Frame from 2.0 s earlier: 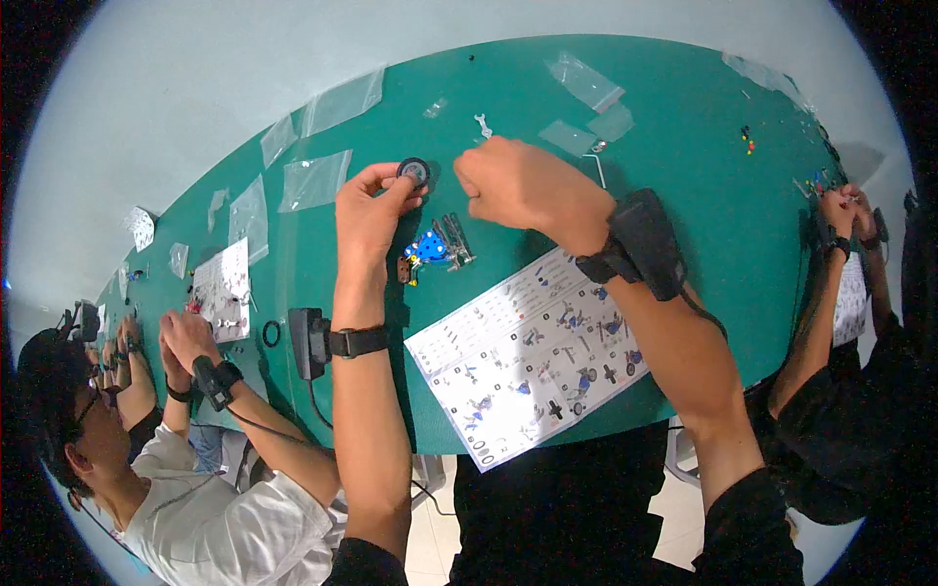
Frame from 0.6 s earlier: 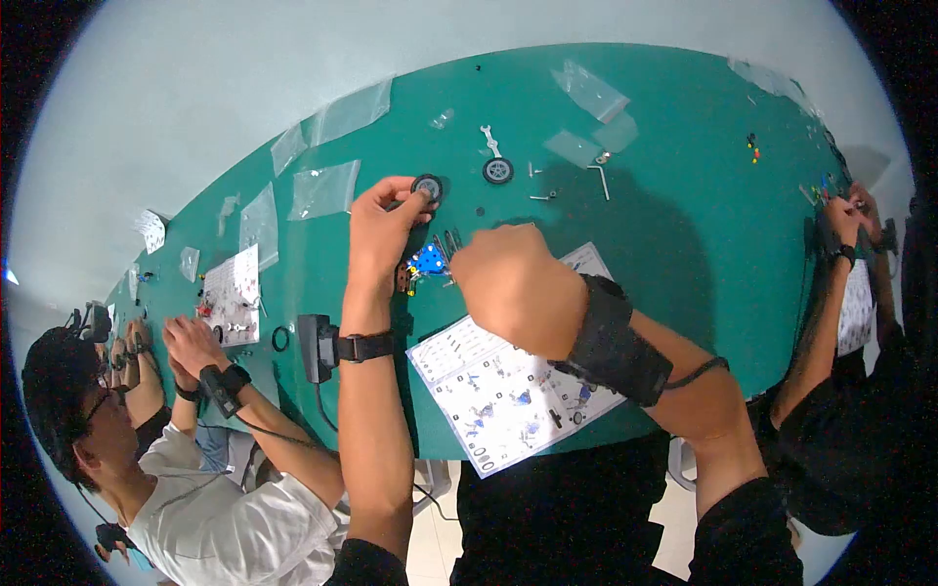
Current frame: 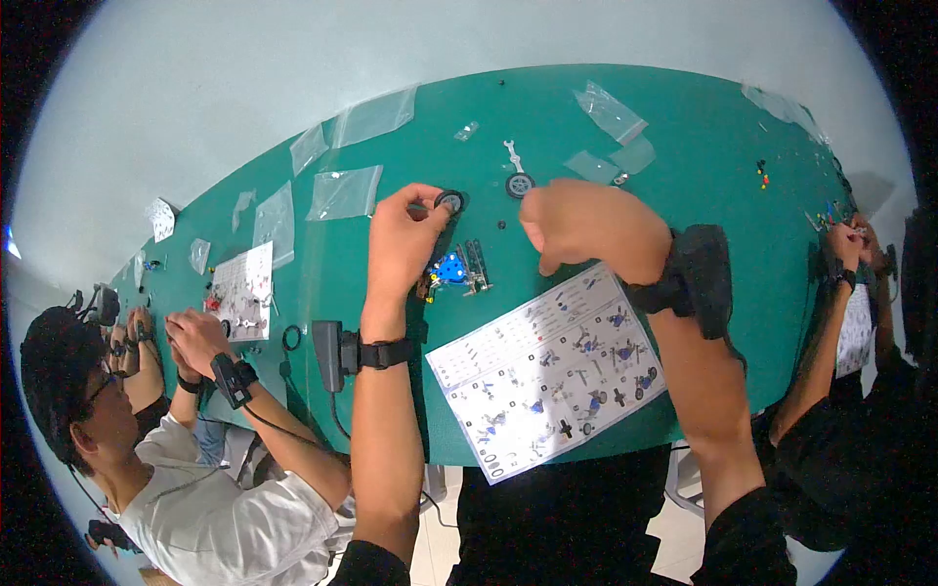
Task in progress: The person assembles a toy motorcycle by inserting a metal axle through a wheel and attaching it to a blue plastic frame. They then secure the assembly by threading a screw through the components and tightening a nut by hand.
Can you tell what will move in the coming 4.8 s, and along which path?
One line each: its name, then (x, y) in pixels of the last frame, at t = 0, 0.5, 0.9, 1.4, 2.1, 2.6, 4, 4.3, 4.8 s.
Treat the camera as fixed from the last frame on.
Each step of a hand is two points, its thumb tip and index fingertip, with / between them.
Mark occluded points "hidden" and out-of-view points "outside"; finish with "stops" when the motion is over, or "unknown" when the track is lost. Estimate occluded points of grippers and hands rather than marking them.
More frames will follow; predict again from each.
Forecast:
black toy wheel with grey hub: (448, 204) (444, 207) (427, 199) (431, 181) (439, 180) (442, 179) (430, 223) (420, 219) (420, 219)
blue and metal toy motorcycle frame: (453, 270) (450, 267) (459, 234) (478, 214) (486, 208) (490, 208) (505, 235) (490, 225) (473, 181)
left hand: (447, 207)/(443, 202) (451, 208)/(447, 204) (439, 203)/(439, 196) (446, 190)/(448, 176) (455, 194)/(459, 176) (455, 197)/(460, 181) (459, 230)/(461, 215) (460, 223)/(457, 213) (458, 190)/(456, 180)
right hand: (558, 272)/(554, 243) (464, 294)/(493, 261) (467, 229)/(479, 217) (487, 194)/(490, 174) (486, 183)/(486, 165) (487, 187)/(490, 170) (503, 221)/(513, 208) (498, 210)/(496, 192) (485, 180)/(488, 162)

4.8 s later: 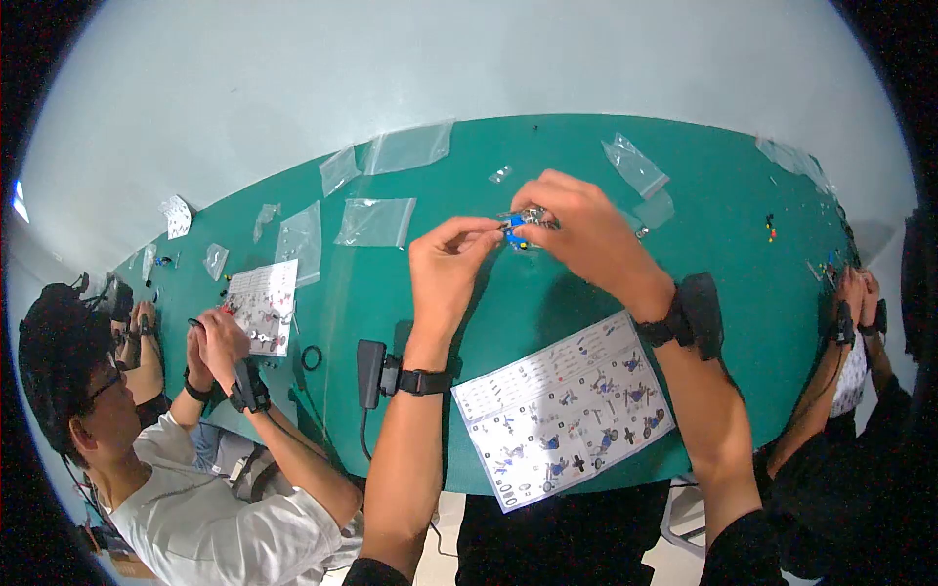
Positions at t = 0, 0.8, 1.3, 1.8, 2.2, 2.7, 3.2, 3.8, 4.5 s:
blue and metal toy motorcycle frame: (517, 230) (520, 235) (521, 241) (521, 241) (519, 243) (511, 245) (491, 243) stops
long metal axle screw: hidden hidden hidden hidden hidden (585, 263) (585, 263) (553, 246) (503, 222)
left hand: (497, 234)/(496, 225) (499, 238)/(496, 223) (493, 234)/(495, 221) (491, 233)/(493, 222) (489, 230)/(489, 221) (483, 229)/(484, 219) (464, 225)/(464, 219) (474, 223)/(475, 218) (476, 223)/(477, 215)
right hand: (525, 229)/(530, 212) (525, 228)/(526, 212) (520, 228)/(527, 217) (516, 229)/(518, 213) (515, 230)/(516, 216) (549, 200)/(553, 197) (582, 254)/(583, 242) (563, 233)/(568, 228) (507, 225)/(507, 220)

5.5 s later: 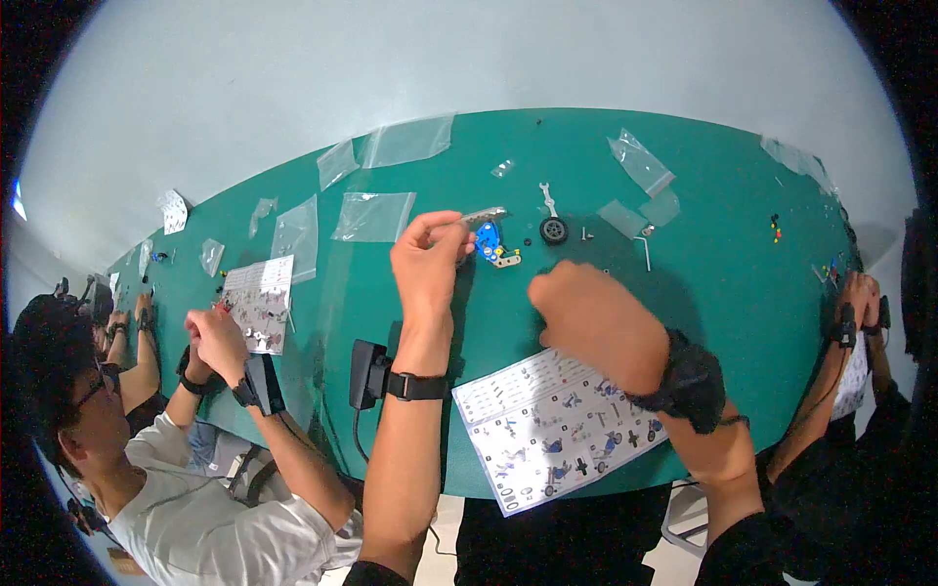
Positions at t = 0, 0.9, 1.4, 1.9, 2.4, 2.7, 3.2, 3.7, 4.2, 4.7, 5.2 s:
long metal axle screw: hidden hidden (505, 217) (497, 218) (491, 226) (486, 236) (479, 238) (473, 241) (479, 238) (479, 239) (489, 236)
left hand: (461, 224)/(460, 216) (456, 223)/(459, 215) (477, 221)/(478, 212) (480, 219)/(481, 211) (444, 237)/(442, 227) (456, 242)/(457, 228) (468, 246)/(465, 231) (467, 248)/(468, 234) (475, 247)/(476, 232) (474, 246)/(475, 233) (483, 242)/(483, 231)
right hand: (547, 320)/(553, 309) (542, 255)/(531, 248) (516, 217)/(513, 213) (515, 222)/(511, 216) (510, 229)/(508, 221) (496, 243)/(494, 235) (491, 242)/(489, 232) (488, 249)/(489, 240) (495, 241)/(493, 229) (493, 245)/(495, 236) (501, 235)/(500, 233)

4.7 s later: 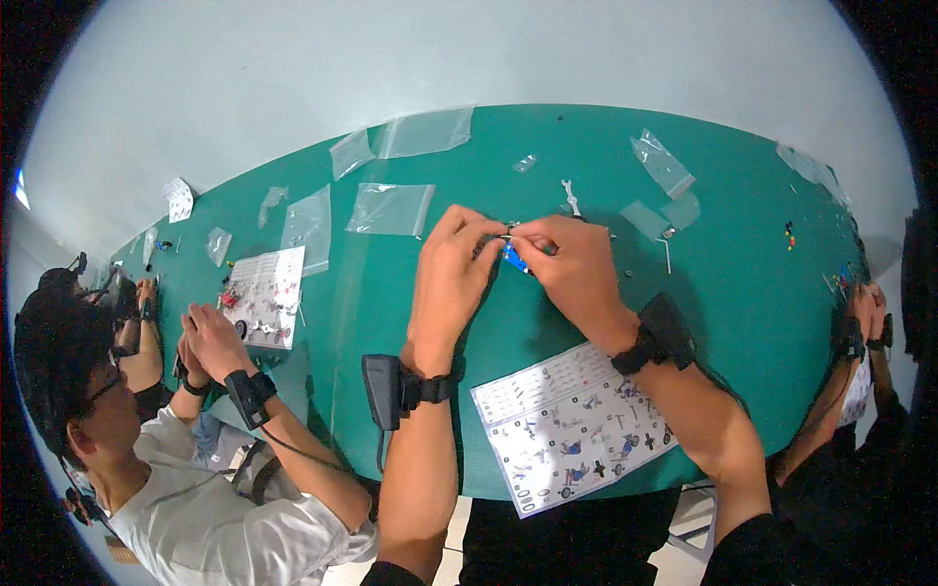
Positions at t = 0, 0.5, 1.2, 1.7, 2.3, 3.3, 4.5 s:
blue and metal toy motorcycle frame: (514, 256) (523, 256) (526, 251) (524, 256) (523, 252) (558, 259) (591, 271)
long metal axle screw: (506, 236) (515, 233) (521, 216) (530, 218) (539, 220) (586, 259) (604, 272)
left hand: (498, 243)/(499, 229) (508, 239)/(509, 228) (515, 220)/(510, 213) (516, 220)/(510, 204) (530, 226)/(535, 214) (578, 256)/(575, 238) (589, 284)/(591, 258)
right hand: (519, 243)/(520, 233) (527, 232)/(524, 230) (532, 219)/(527, 212) (538, 224)/(535, 214) (544, 232)/(541, 216) (586, 268)/(588, 243) (602, 285)/(601, 254)

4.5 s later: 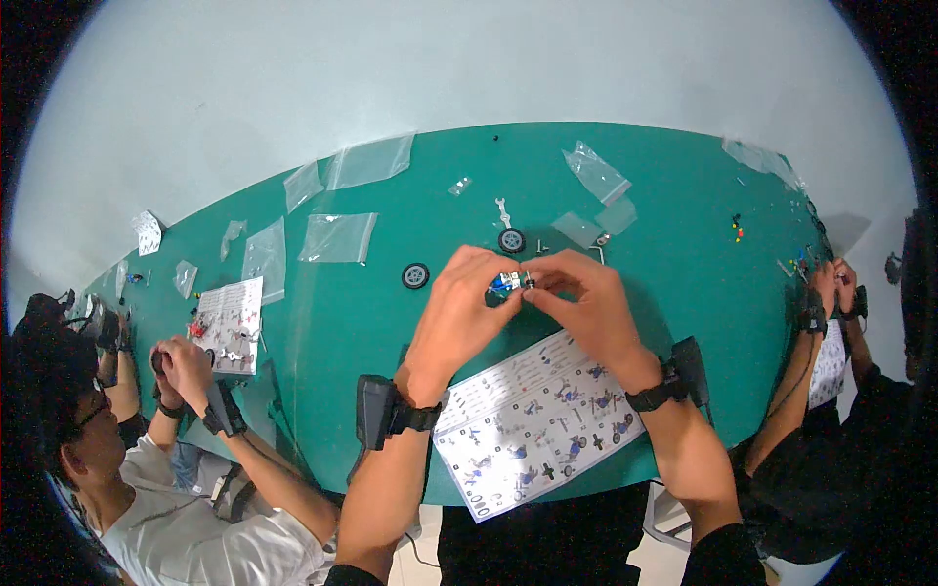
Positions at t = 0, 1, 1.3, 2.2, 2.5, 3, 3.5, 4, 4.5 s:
black toy wheel with grey hub: (415, 275) (415, 275) (415, 275) (453, 261) (527, 259) (525, 265) (524, 267) (522, 270) (527, 264)
blue and metal toy motorcycle frame: (506, 283) (504, 279) (499, 281) (493, 289) (508, 302) (509, 306) (506, 303) (503, 305) (515, 302)
left hand: (517, 295)/(516, 270) (517, 290)/(518, 266) (514, 295)/(510, 257) (450, 261)/(448, 245) (519, 268)/(517, 250) (515, 274)/(516, 259) (513, 277)/(514, 263) (511, 279)/(514, 265) (520, 275)/(520, 259)
right hand: (528, 295)/(525, 266) (529, 292)/(531, 272) (531, 292)/(533, 276) (526, 303)/(527, 287) (527, 301)/(529, 286) (531, 292)/(534, 276) (528, 294)/(532, 278) (527, 292)/(529, 280) (534, 285)/(535, 274)

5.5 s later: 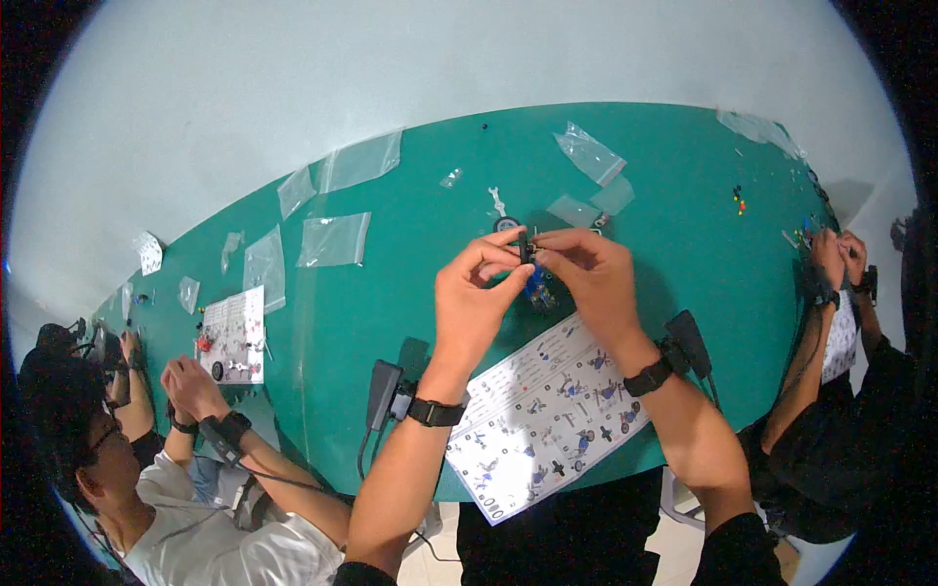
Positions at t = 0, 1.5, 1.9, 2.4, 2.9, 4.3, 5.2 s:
black toy wheel with grey hub: (523, 249) (524, 260) (530, 266) (538, 252) (535, 254) (541, 260) (525, 259)
blue and metal toy motorcycle frame: (536, 284) (542, 292) (544, 298) (540, 289) (543, 292) (553, 294) (542, 279)
left hand: (528, 270)/(521, 259) (528, 282)/(520, 244) (531, 287)/(530, 249) (534, 285)/(528, 239) (537, 277)/(527, 236) (536, 292)/(539, 244) (535, 284)/(527, 240)
right hand: (542, 255)/(541, 248) (544, 263)/(545, 257) (545, 263)/(550, 268) (554, 247)/(555, 276) (554, 245)/(556, 278) (559, 248)/(562, 278) (551, 261)/(552, 253)

